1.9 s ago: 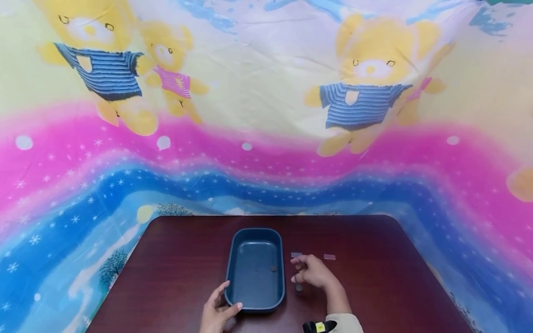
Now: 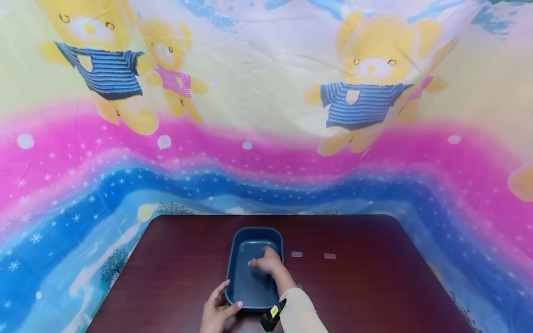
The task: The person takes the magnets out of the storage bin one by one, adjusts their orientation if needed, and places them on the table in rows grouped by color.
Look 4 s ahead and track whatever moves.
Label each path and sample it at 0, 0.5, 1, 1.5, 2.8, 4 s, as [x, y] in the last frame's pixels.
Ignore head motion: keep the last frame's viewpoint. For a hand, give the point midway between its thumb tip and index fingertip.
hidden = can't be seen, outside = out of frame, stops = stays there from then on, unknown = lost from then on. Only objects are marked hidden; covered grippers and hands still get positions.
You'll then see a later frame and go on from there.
small round gray magnet: hidden hidden hidden [253, 273] hidden [274, 274]
right hand: [259, 257] [257, 263] [256, 267] [254, 269] [253, 272] [276, 277]

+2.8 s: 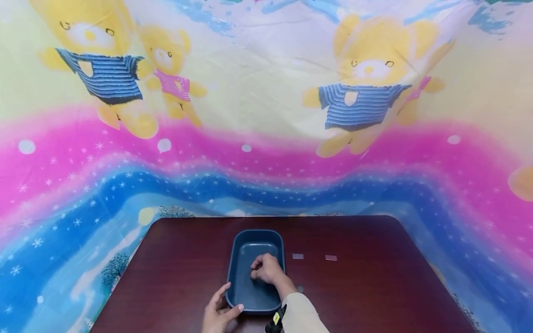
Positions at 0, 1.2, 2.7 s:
small round gray magnet: hidden [275, 277] [327, 285]
right hand: [254, 274] [277, 279] [330, 289]

